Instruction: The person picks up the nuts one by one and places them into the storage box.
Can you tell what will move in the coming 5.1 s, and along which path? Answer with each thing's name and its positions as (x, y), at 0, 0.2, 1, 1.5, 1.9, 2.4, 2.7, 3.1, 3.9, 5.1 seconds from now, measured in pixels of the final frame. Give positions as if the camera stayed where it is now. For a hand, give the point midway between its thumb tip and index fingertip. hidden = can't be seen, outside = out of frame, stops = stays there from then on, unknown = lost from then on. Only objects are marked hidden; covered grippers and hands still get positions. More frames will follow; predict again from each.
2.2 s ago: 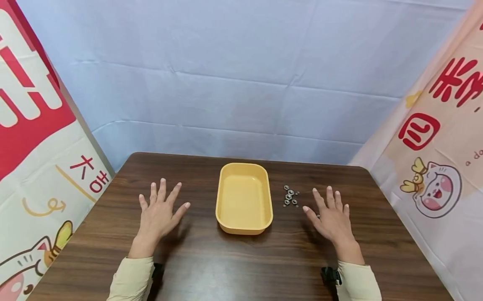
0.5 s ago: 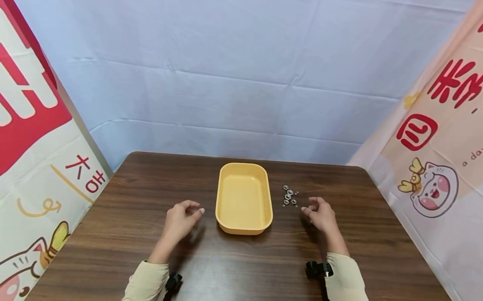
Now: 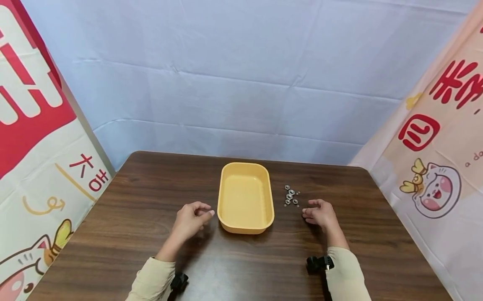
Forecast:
small metal nut: (298, 207) (298, 207) (297, 205) (297, 205) (296, 206) (294, 203) (294, 204) (293, 204) (282, 194) (260, 186)
right hand: (312, 206) (310, 206) (304, 205) (301, 207) (302, 207) (301, 203) (301, 205) (300, 205) (289, 195) (266, 186)

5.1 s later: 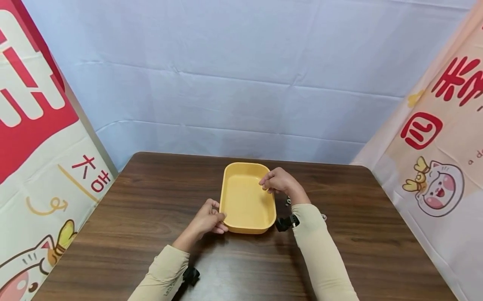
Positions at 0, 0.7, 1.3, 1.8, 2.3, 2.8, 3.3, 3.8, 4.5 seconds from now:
small metal nut: (262, 186) hidden hidden hidden (254, 192) stops
right hand: (267, 185) (261, 189) (258, 189) (252, 192) (262, 195) (274, 194) (285, 198) (294, 202) (308, 206)

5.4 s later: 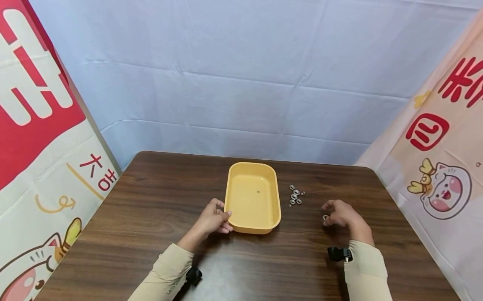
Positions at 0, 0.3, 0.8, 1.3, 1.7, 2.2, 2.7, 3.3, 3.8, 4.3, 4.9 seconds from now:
large metal hex nut: (325, 218) (326, 218) (326, 217) (325, 217) (327, 216) (323, 209) (320, 209) (312, 205) (301, 199) (290, 193) (280, 185)
right hand: (329, 216) (333, 219) (330, 220) (329, 219) (331, 219) (327, 211) (325, 210) (315, 207) (304, 200) (295, 193) (284, 187)

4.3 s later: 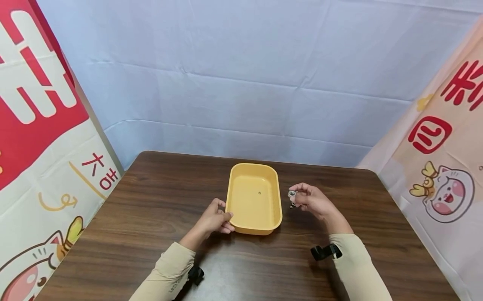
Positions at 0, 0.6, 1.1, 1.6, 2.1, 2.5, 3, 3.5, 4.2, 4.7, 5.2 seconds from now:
large metal hex nut: (291, 194) (282, 187) (274, 186) (267, 187) hidden hidden hidden hidden (266, 190) stops
right hand: (296, 194) (286, 188) (279, 187) (271, 188) (270, 191) (270, 190) (260, 193) (262, 194) (273, 198) (284, 200) (291, 203)

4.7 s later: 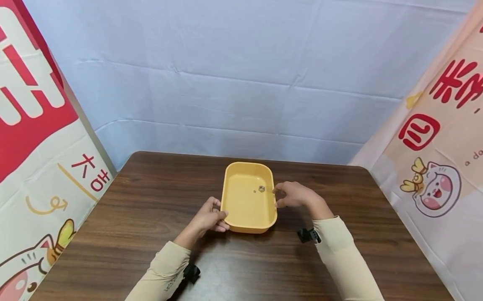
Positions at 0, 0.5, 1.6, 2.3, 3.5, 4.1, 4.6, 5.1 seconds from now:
medium metal hex nut: (294, 200) (294, 200) (294, 200) (294, 200) (293, 200) (293, 199) (291, 196) (285, 191)
right hand: (279, 198) (286, 201) (301, 203) (300, 201) (300, 200) (300, 200) (298, 198) (293, 193)

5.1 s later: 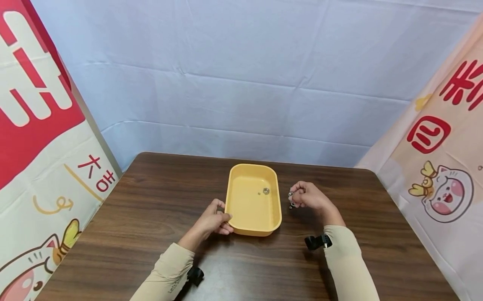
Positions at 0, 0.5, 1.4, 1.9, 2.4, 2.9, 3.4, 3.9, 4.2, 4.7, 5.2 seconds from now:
medium metal hex nut: (291, 195) (280, 190) (268, 190) (262, 192) (263, 224) stops
right hand: (297, 195) (287, 191) (276, 193) (270, 195) (269, 195) (261, 194) (264, 194) (275, 191) (282, 194) (289, 199) (296, 205)

